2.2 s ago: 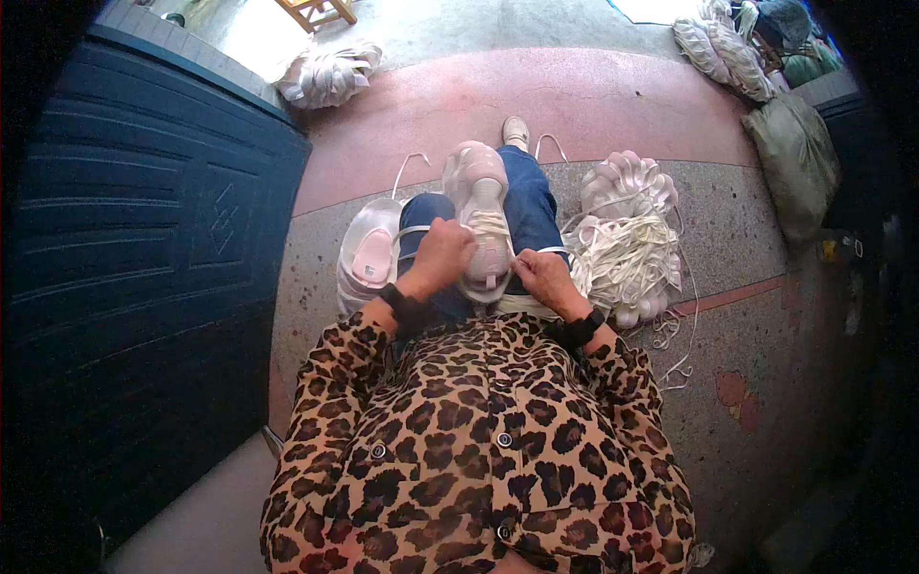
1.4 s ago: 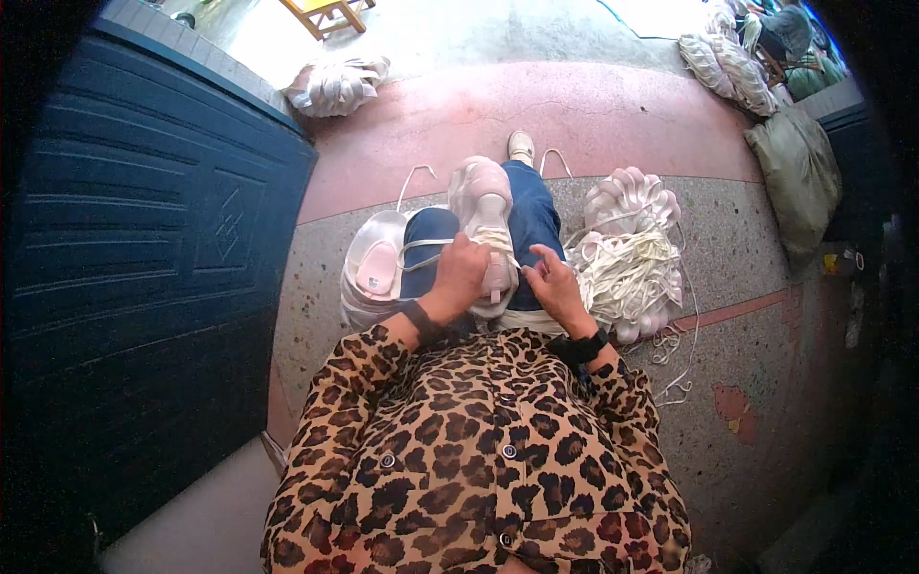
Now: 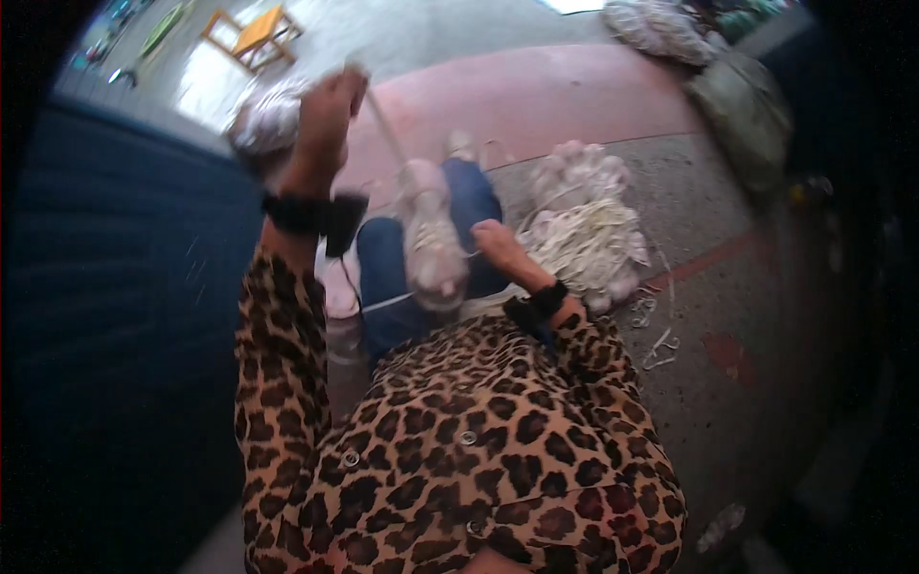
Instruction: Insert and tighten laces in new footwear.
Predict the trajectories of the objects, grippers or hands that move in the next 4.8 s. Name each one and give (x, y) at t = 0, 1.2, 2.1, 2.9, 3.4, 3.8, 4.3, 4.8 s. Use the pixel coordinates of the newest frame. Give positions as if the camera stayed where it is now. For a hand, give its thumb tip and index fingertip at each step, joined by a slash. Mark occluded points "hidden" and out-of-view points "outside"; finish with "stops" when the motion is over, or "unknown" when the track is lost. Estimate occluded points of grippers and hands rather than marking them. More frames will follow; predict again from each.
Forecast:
white shoelace: (429, 232) (434, 245) (433, 246) (437, 254) (433, 251) stops
left hand: (360, 82)/(365, 99) (418, 255)/(420, 257) (425, 265)/(426, 258) (266, 313)/(262, 317) (418, 270)/(410, 251) (417, 269)/(409, 270) (416, 269)/(409, 277) (416, 267)/(409, 278)
right hand: (474, 241)/(470, 234) (446, 261)/(448, 259) (441, 258)/(448, 254) (622, 203)/(623, 204) (462, 250)/(457, 246) (465, 245)/(462, 242) (456, 243)/(457, 240) (448, 254)/(439, 243)

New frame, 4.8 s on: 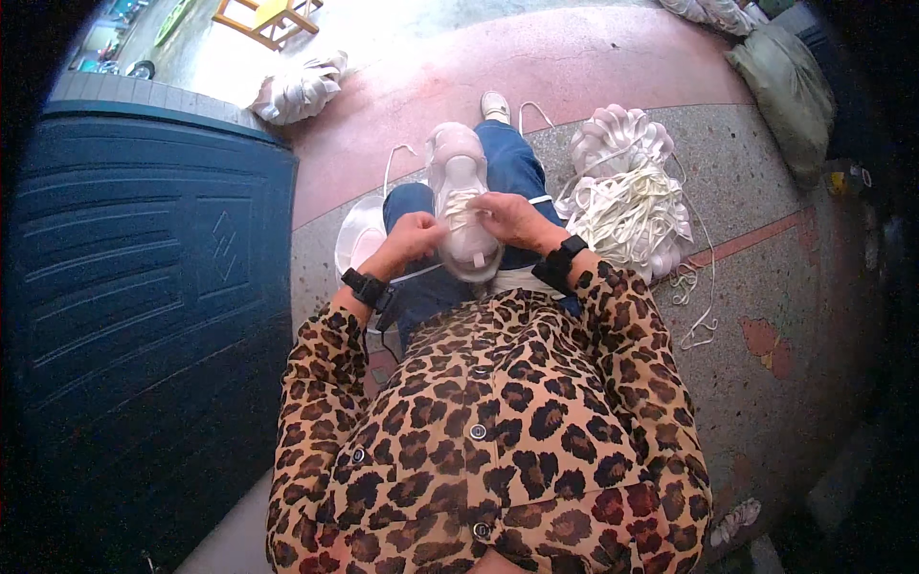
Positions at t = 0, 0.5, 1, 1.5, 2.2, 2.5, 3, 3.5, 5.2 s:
left hand: (446, 232)/(438, 243) (459, 228)/(449, 229) (457, 227)/(447, 231) (452, 231)/(442, 231) (435, 235)/(423, 249) (418, 215)/(415, 235) (381, 220)/(386, 223) (435, 243)/(432, 240) (447, 232)/(444, 231)
right hand: (480, 219)/(471, 206) (486, 228)/(469, 214) (494, 209)/(485, 198) (485, 226)/(475, 209) (485, 206)/(479, 189) (520, 192)/(517, 190) (557, 195)/(571, 178) (525, 238)/(516, 233) (506, 225)/(508, 223)

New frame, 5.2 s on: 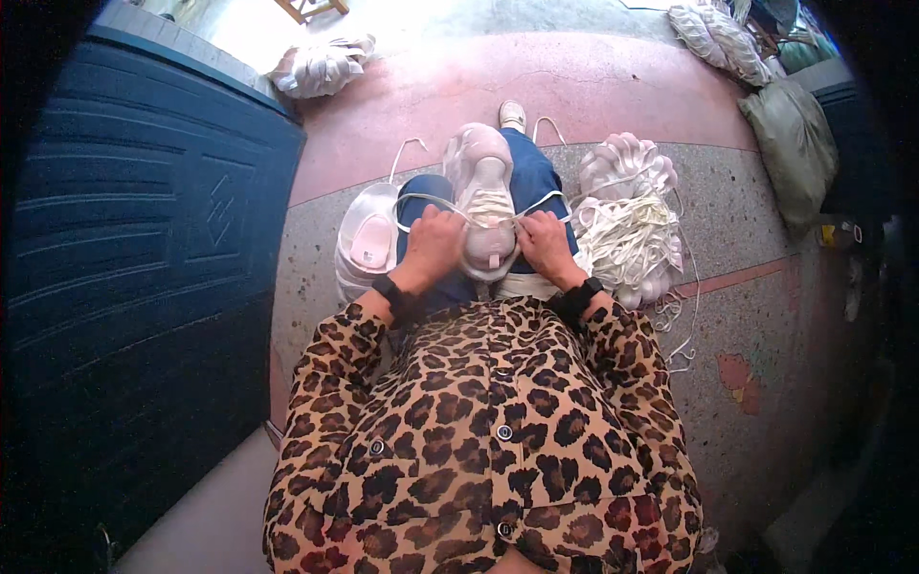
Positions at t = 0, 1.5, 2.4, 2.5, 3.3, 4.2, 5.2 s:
white shoelace: (488, 214) (542, 221) (482, 212) stops
left hand: (463, 229)/(459, 228) (523, 207)/(521, 207) (431, 226)/(428, 223) (433, 225)/(430, 222) (449, 223)/(442, 215) (372, 206)/(382, 215) (445, 264)/(437, 258)
right hand: (520, 232)/(522, 230) (624, 224)/(626, 223) (475, 232)/(476, 236) (475, 228)/(476, 231) (642, 267)/(632, 268) (668, 217)/(662, 224) (571, 201)/(564, 188)

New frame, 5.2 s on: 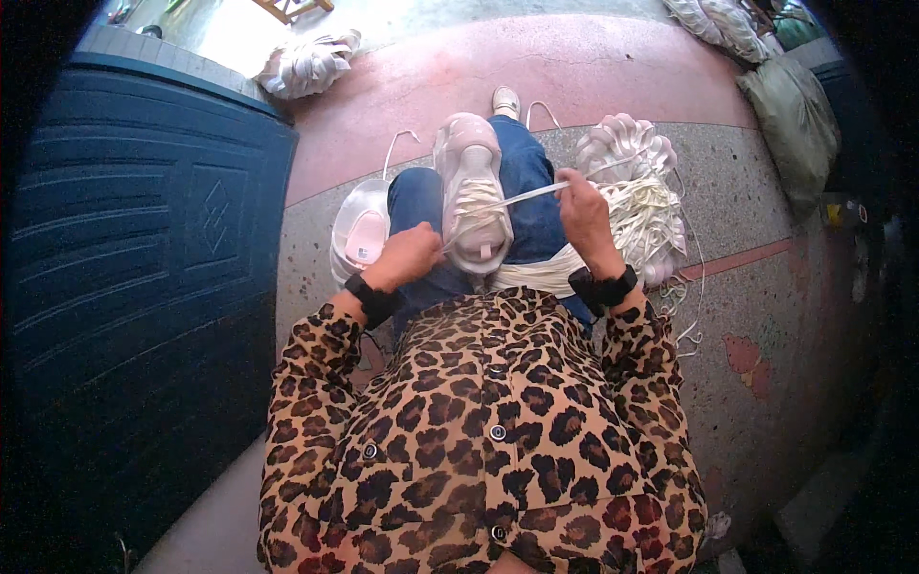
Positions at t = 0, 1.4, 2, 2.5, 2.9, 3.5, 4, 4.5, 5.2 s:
left hand: (441, 259)/(433, 252) (458, 232)/(452, 227) (441, 229)/(439, 232) (446, 229)/(442, 227) (448, 226)/(444, 222) (456, 232)/(456, 224) (468, 241)/(462, 235) (478, 189)/(476, 191) (482, 155)/(474, 160)
right hand: (566, 188)/(558, 176) (542, 227)/(543, 219) (536, 230)/(528, 216) (527, 230)/(527, 230) (523, 224)/(523, 226) (512, 230)/(513, 226) (508, 237)/(508, 232) (499, 191)/(503, 191) (503, 147)/(500, 150)

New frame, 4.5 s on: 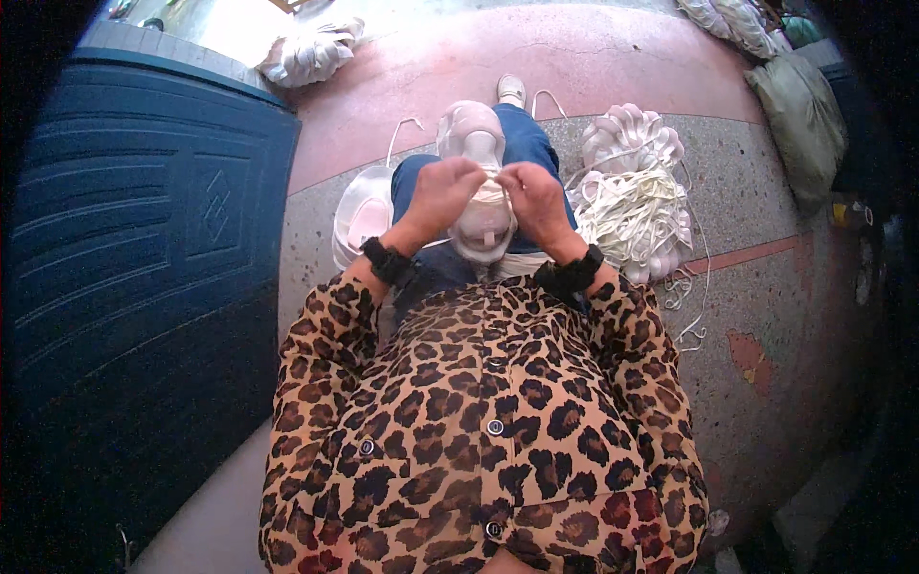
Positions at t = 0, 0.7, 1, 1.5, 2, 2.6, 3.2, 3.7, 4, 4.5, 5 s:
pale pink shoe upper: (366, 212) (366, 212) (366, 212) (366, 212) (303, 196) (407, 196) (497, 204) (472, 192) (472, 197) (478, 201) (476, 191)
left hand: (480, 177)/(478, 179) (484, 143)/(476, 148) (328, 196)/(329, 203) (348, 204)/(342, 206) (251, 220)/(249, 232) (380, 235)/(387, 245) (406, 257)/(405, 214) (452, 225)/(454, 207) (443, 270)/(454, 255) (464, 269)/(477, 256) (470, 258)/(488, 244)
right hand: (501, 180)/(506, 180) (506, 135)/(503, 139) (595, 184)/(590, 198) (573, 208)/(574, 210) (341, 277)/(339, 254) (395, 225)/(405, 223) (550, 208)/(526, 198) (534, 222)/(518, 226) (504, 215)/(477, 224) (519, 228)/(494, 237) (503, 210)/(516, 188)

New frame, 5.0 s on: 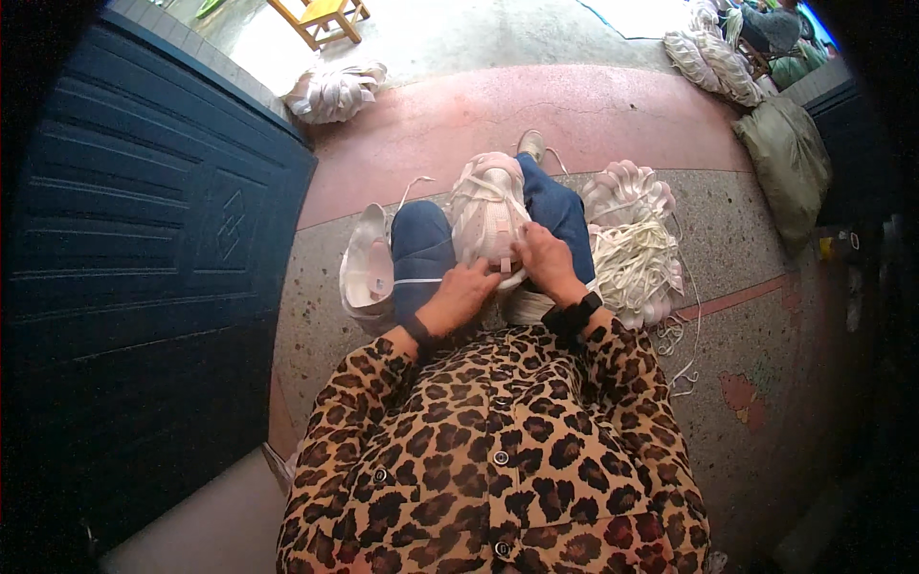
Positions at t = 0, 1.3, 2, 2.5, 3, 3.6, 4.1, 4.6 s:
white shoelace: (488, 189) (484, 191) (506, 192) (529, 173) (543, 186) (505, 204) (515, 204) (507, 199)
left hand: (484, 290)/(502, 277) (445, 223)/(445, 225) (445, 187)/(454, 184) (218, 184)/(233, 170) (133, 240)/(138, 231) (446, 207)/(446, 211) (503, 206)/(506, 216) (487, 202)/(486, 191)
right hand: (516, 246)/(527, 228) (497, 202)/(500, 191) (611, 216)/(597, 227) (764, 263)/(759, 266) (786, 316)/(784, 313) (541, 243)/(536, 237) (521, 219)/(519, 212) (517, 215)/(518, 212)

